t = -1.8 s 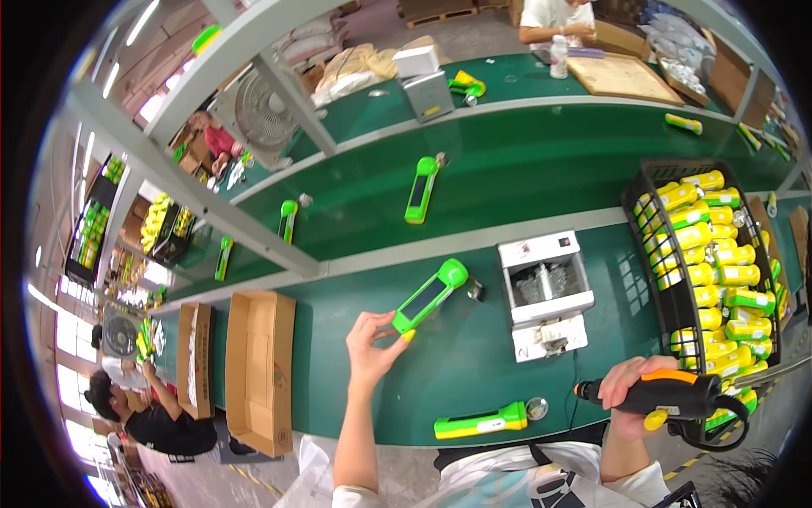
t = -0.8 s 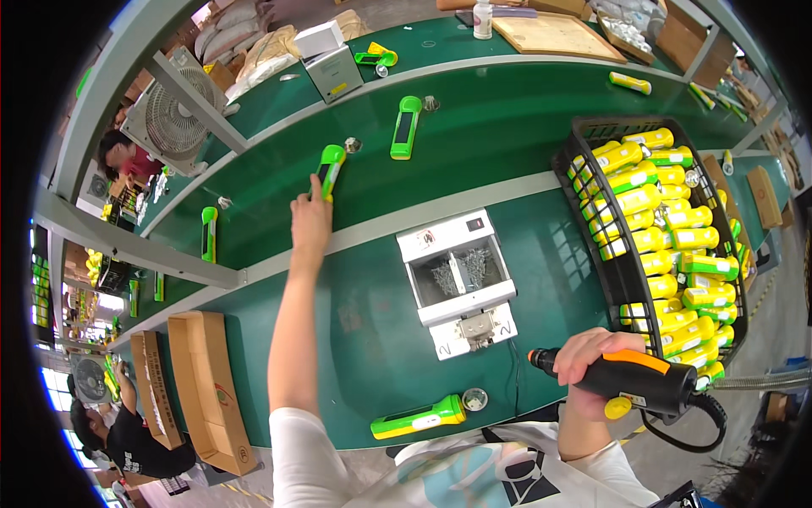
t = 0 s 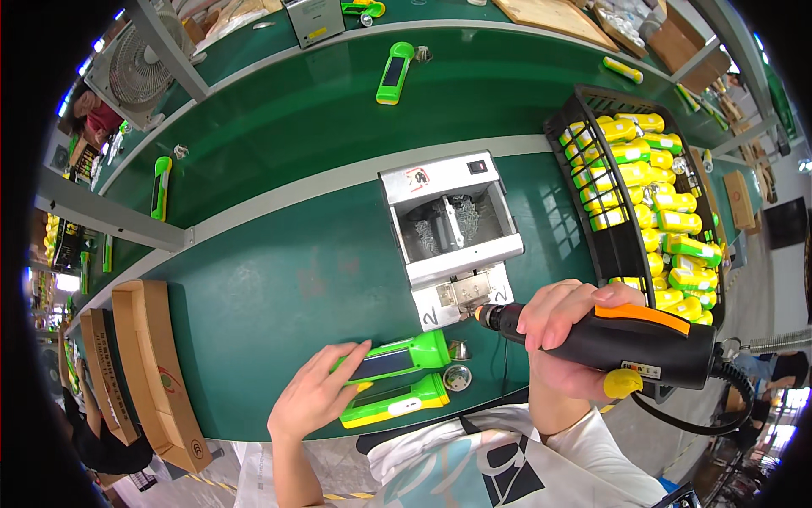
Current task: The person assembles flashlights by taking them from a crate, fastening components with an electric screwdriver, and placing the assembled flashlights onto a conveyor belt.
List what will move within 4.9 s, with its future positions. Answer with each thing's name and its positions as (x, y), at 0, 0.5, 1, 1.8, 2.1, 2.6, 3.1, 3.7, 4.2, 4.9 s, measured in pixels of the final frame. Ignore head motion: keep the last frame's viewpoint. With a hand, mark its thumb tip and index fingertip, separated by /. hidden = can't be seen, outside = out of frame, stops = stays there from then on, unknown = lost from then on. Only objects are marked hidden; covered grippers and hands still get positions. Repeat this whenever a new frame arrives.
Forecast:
green and yellow solar flashlight: (387, 361) (399, 348) (419, 352) (421, 350) (421, 349) (416, 354) (448, 346) (441, 351) (447, 349) (448, 347)
black and orange electric screwdriver: (609, 339) (585, 365) (574, 357) (542, 353) (532, 357) (512, 381) (628, 346) (595, 343) (589, 364) (587, 368)
left hand: (353, 387)/(363, 344) (376, 373)/(387, 334) (404, 372)/(417, 344) (412, 374)/(423, 344) (411, 373)/(421, 343) (413, 368)/(423, 342) (428, 367)/(439, 335) (412, 376)/(418, 345) (420, 368)/(432, 342) (419, 368)/(432, 342)
right hand: (623, 363)/(604, 298) (565, 445)/(566, 316) (611, 422)/(564, 304) (527, 420)/(537, 309) (493, 419)/(514, 314) (475, 428)/(480, 340) (654, 395)/(611, 275) (570, 375)/(544, 277) (581, 403)/(539, 313) (580, 408)/(548, 315)

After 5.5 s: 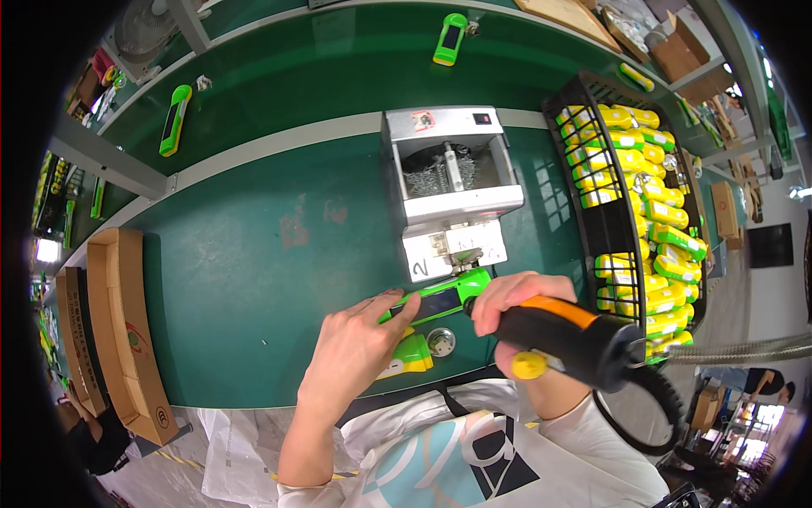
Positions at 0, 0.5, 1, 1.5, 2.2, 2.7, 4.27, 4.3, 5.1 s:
green and yellow solar flashlight: (436, 302) (441, 301) (472, 292) (456, 300) (458, 301) (440, 306) (423, 316) (424, 316) (460, 295)
black and orange electric screwdriver: (558, 337) (560, 324) (598, 311) (622, 292) (583, 295) (544, 298) (495, 310) (494, 313) (624, 281)
left hand: (403, 330)/(418, 300) (406, 330)/(421, 300) (428, 327)/(450, 292) (410, 332)/(423, 303) (414, 326)/(423, 300) (418, 323)/(422, 289) (423, 326)/(417, 295) (422, 326)/(417, 295) (416, 326)/(418, 297)
right hand: (498, 370)/(513, 292) (508, 356)/(520, 284) (572, 330)/(556, 269) (634, 335)/(589, 233) (509, 319)/(522, 239) (512, 333)/(488, 256) (420, 343)/(441, 283) (419, 347)/(437, 290) (647, 318)/(598, 222)

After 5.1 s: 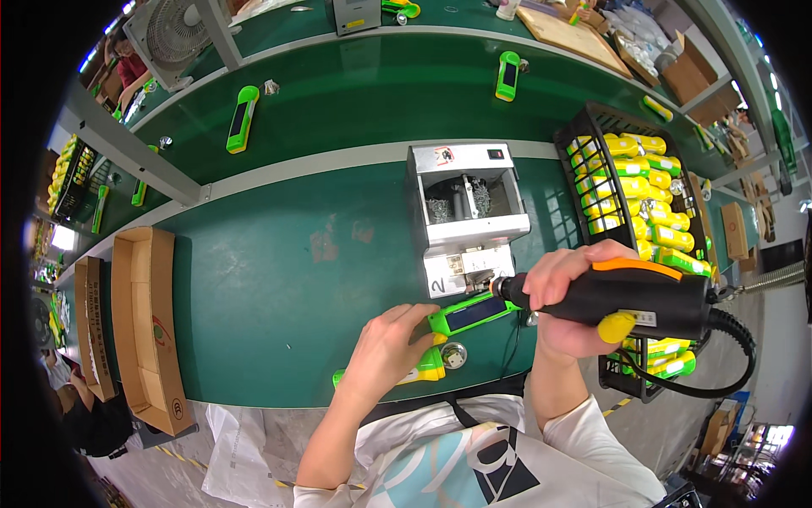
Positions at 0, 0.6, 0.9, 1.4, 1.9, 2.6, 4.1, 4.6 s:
green and yellow solar flashlight: (475, 312) (472, 312) (470, 314) (480, 305) (479, 305) (478, 306) (657, 112) (448, 54)
black and orange electric screwdriver: (612, 296) (593, 313) (586, 314) (549, 348) (540, 347) (527, 367) (673, 353) (661, 327)
right hand: (631, 326)/(591, 246) (572, 359)/(558, 256) (568, 348)/(549, 257) (535, 389)/(512, 303) (534, 403)/(510, 312) (470, 390)/(487, 332) (656, 380)/(658, 330) (645, 343)/(638, 302)

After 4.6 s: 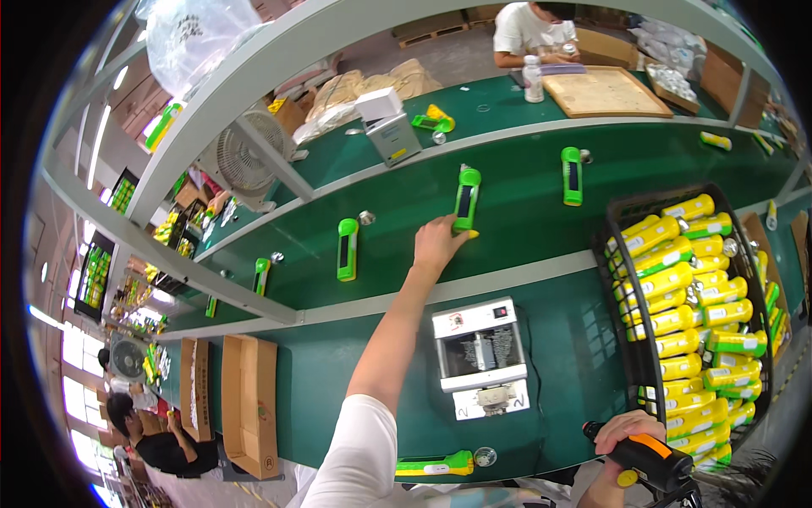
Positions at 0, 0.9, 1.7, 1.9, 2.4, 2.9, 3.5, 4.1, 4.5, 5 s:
green and yellow solar flashlight: (466, 199) (461, 238) stops
green and yellow solar flashlight: (346, 249) (393, 435) (466, 430) (473, 430) (482, 429) (483, 429) (484, 428) (485, 429) (485, 430) (490, 425)
black and orange electric screwdriver: (644, 456) (604, 445) (531, 458) (528, 457) (531, 455) (521, 449) (509, 456) (546, 456) (528, 459) (535, 466)
left hand: (467, 232)/(451, 220) (368, 448)/(375, 417) (443, 445)/(455, 418) (450, 441)/(458, 418) (462, 441)/(470, 418) (462, 442)/(470, 419) (460, 440)/(470, 416) (464, 441)/(472, 418) stops
right hand: (617, 473)/(630, 429) (606, 485)/(604, 409) (506, 495)/(517, 425) (504, 490)/(515, 422) (511, 481)/(523, 416) (504, 476)/(514, 413) (472, 470)/(493, 428) (540, 491)/(546, 415) (503, 484)/(519, 414) (518, 488)/(530, 426)

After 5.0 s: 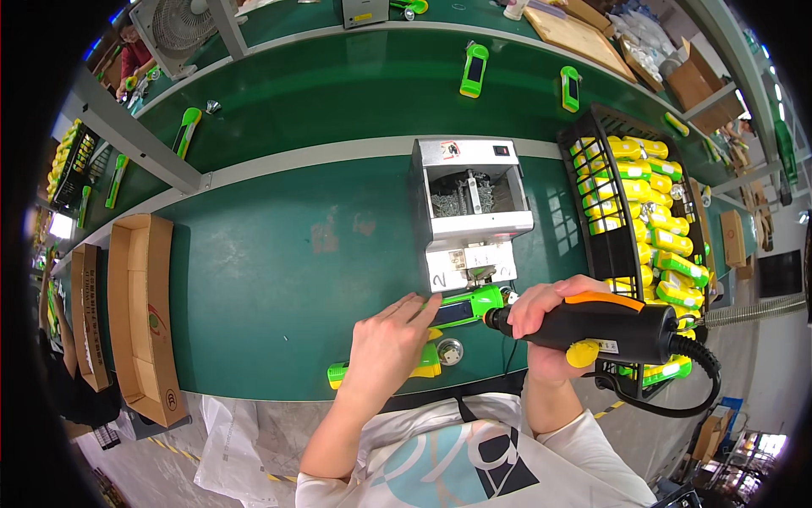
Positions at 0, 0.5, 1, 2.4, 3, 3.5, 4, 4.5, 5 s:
green and yellow solar flashlight: (455, 310) (455, 309) (455, 310) (466, 318) (467, 313) (452, 316) (454, 317) (510, 302) (488, 313)
black and orange electric screwdriver: (590, 325) (576, 328) (552, 356) (591, 331) (569, 314) (538, 303) (525, 302) (498, 327) (623, 309)
left hand: (422, 331)/(437, 298) (421, 332)/(438, 299) (421, 331)/(438, 298) (416, 337)/(423, 322) (436, 334)/(440, 301) (441, 334)/(441, 306) (442, 336)/(443, 309) (438, 329)/(444, 309) (440, 329)/(449, 302)
right hand: (587, 354)/(560, 282) (565, 355)/(547, 288) (494, 381)/(515, 321) (544, 364)/(555, 285) (564, 349)/(532, 271) (522, 332)/(495, 271) (477, 329)/(481, 275) (444, 351)/(458, 298) (631, 362)/(608, 267)

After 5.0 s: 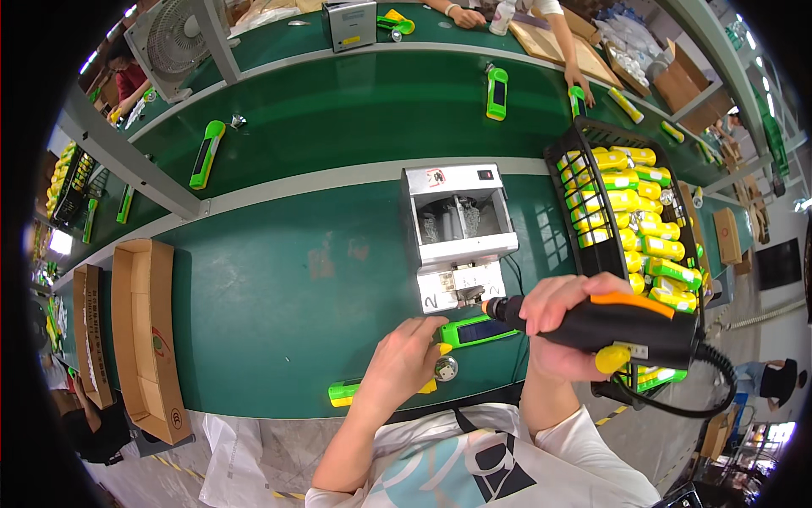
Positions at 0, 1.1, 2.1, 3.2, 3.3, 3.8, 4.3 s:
black and orange electric screwdriver: (603, 325) (568, 322) (535, 347) (532, 357) (531, 355) (508, 381) (530, 374)
right hand: (612, 374)/(588, 286) (545, 368)/(533, 274) (499, 374)/(492, 313) (507, 379)/(494, 324) (496, 379)/(492, 323) (447, 365)/(461, 350) (469, 392)/(493, 334)

